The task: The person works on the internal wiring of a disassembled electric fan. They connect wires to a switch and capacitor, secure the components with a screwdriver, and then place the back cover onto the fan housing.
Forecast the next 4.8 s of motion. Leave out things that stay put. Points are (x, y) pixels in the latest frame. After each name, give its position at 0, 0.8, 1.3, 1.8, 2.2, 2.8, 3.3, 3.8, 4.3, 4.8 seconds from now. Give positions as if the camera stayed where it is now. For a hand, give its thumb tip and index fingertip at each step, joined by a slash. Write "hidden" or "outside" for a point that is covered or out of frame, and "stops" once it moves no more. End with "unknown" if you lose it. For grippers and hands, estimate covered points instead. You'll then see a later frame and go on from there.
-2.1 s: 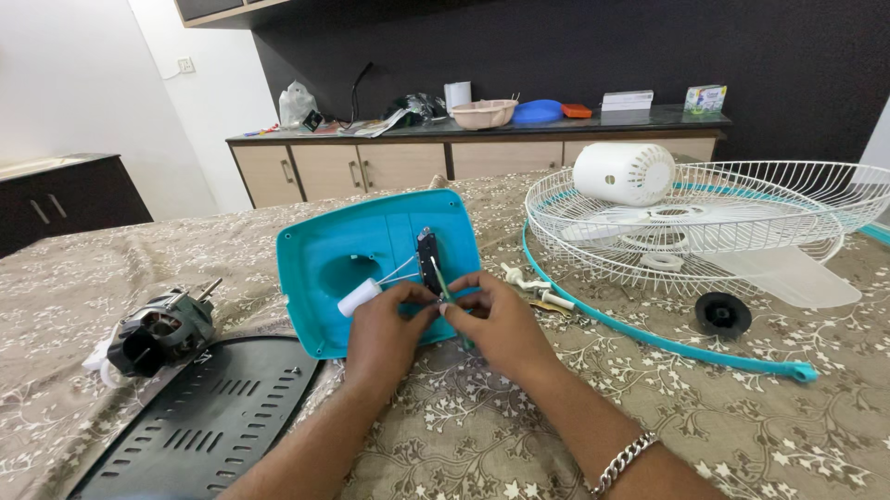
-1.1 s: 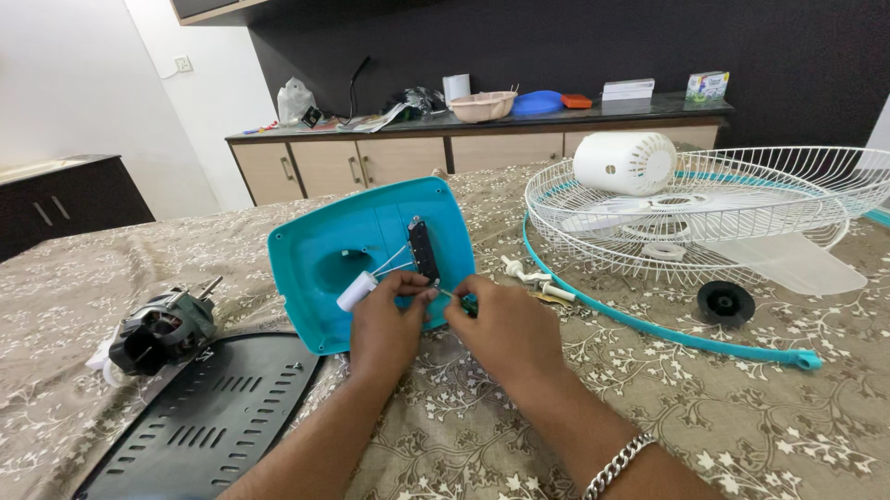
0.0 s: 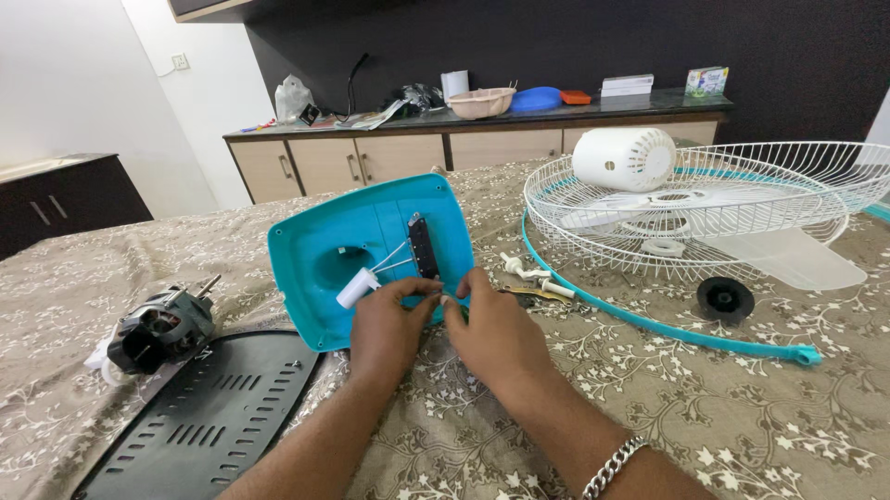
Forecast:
left hand: (438, 299)/(434, 286) (439, 301)/(422, 297) (436, 295)/(419, 289) (437, 294)/(414, 284) (437, 294)/(412, 275) (435, 298)/(419, 272) (439, 301)/(415, 277) (443, 304)/(428, 305) (444, 306)/(431, 299) (458, 326)/(442, 317)

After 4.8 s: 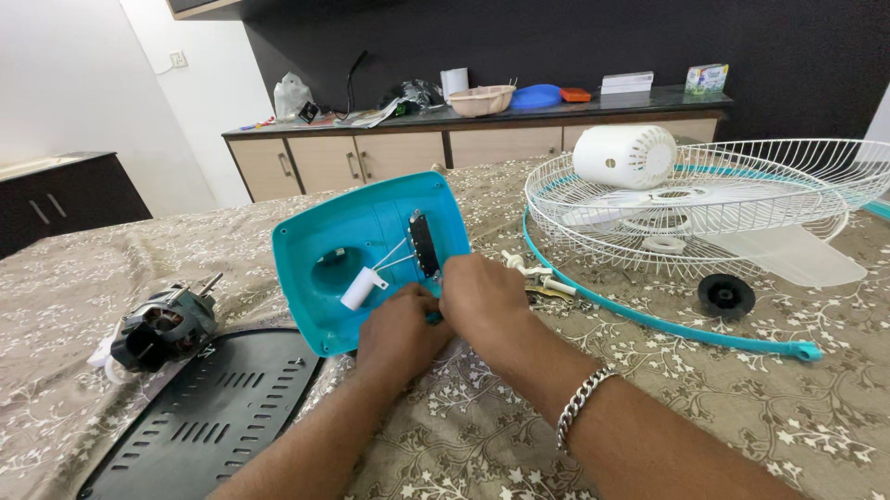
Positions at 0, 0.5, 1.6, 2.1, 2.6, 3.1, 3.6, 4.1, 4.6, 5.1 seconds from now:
green-handled screwdriver: hidden hidden hidden hidden hidden (493, 245) (508, 263) (493, 290) (495, 298) (497, 307)
left hand: (458, 321)/(442, 313) (458, 322)/(441, 317) (453, 325)/(438, 310) (450, 318)/(438, 310) (452, 318)/(443, 313) (457, 316)/(445, 315) (443, 340)/(449, 320) (373, 346)/(374, 347) (302, 369)/(297, 360) (302, 341)/(305, 354)
right hand: (454, 295)/(460, 292) (453, 294)/(459, 290) (437, 290)/(459, 276) (453, 299)/(457, 290) (449, 283)/(463, 285) (467, 244)/(490, 266) (500, 268)/(500, 253) (499, 299)/(487, 286) (485, 297)/(485, 281) (495, 255)/(502, 250)

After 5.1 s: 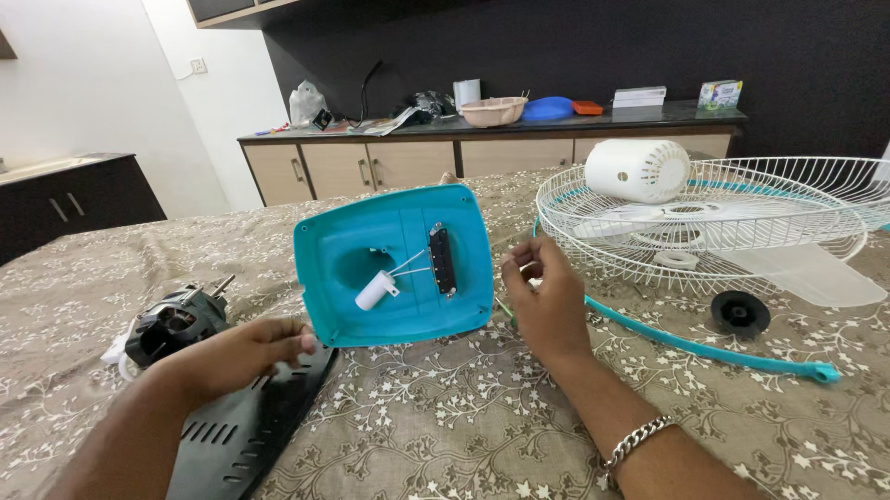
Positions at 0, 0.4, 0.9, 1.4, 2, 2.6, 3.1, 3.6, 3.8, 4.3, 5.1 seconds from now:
left hand: (315, 342)/(317, 355) (399, 315)/(397, 318) (428, 313)/(413, 291) (431, 314)/(404, 285) (431, 315)/(406, 286) (427, 316)/(399, 293) (430, 319)/(407, 288) (429, 319)/(407, 288) (430, 318)/(407, 287) (394, 310)/(365, 271) (390, 279)/(383, 248)
right hand: (509, 264)/(515, 258) (444, 307)/(445, 299) (447, 310)/(440, 295) (446, 315)/(440, 297) (451, 318)/(444, 300) (448, 324)/(448, 314) (446, 323)/(451, 312) (444, 328)/(447, 311) (447, 325)/(457, 311) (464, 307)/(472, 297) (464, 302)/(470, 291)

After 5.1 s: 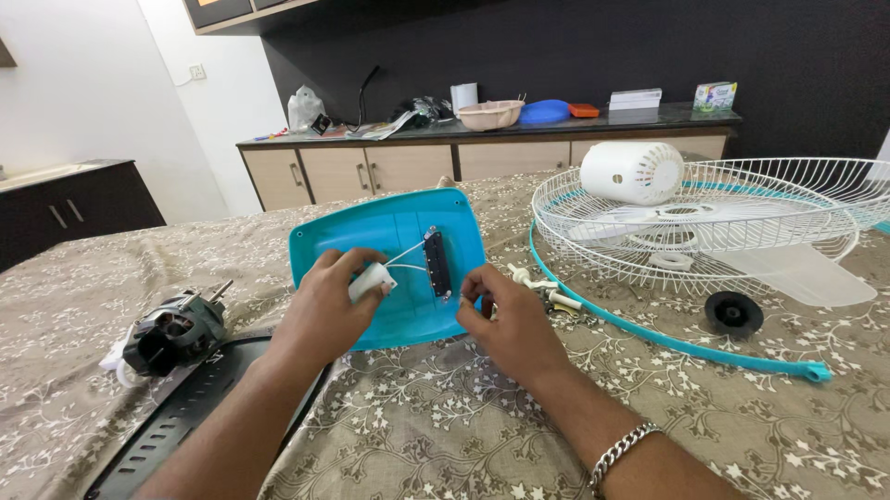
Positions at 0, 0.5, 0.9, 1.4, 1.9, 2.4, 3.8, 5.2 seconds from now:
white cylindrical capacitor with wires: (370, 283) (374, 296) (376, 290) (375, 292) (380, 289) stops
left hand: (387, 286)/(380, 256) (389, 300)/(376, 274) (377, 292)/(375, 275) (384, 300)/(386, 275) (393, 297)/(391, 277) (397, 301)/(394, 285) stops
right hand: (460, 309)/(466, 297) (449, 311)/(453, 304) (450, 319)/(444, 307) (454, 338)/(449, 336) (469, 328)/(463, 334) (462, 326)/(456, 319) (408, 300)/(409, 299) (397, 301)/(408, 293)

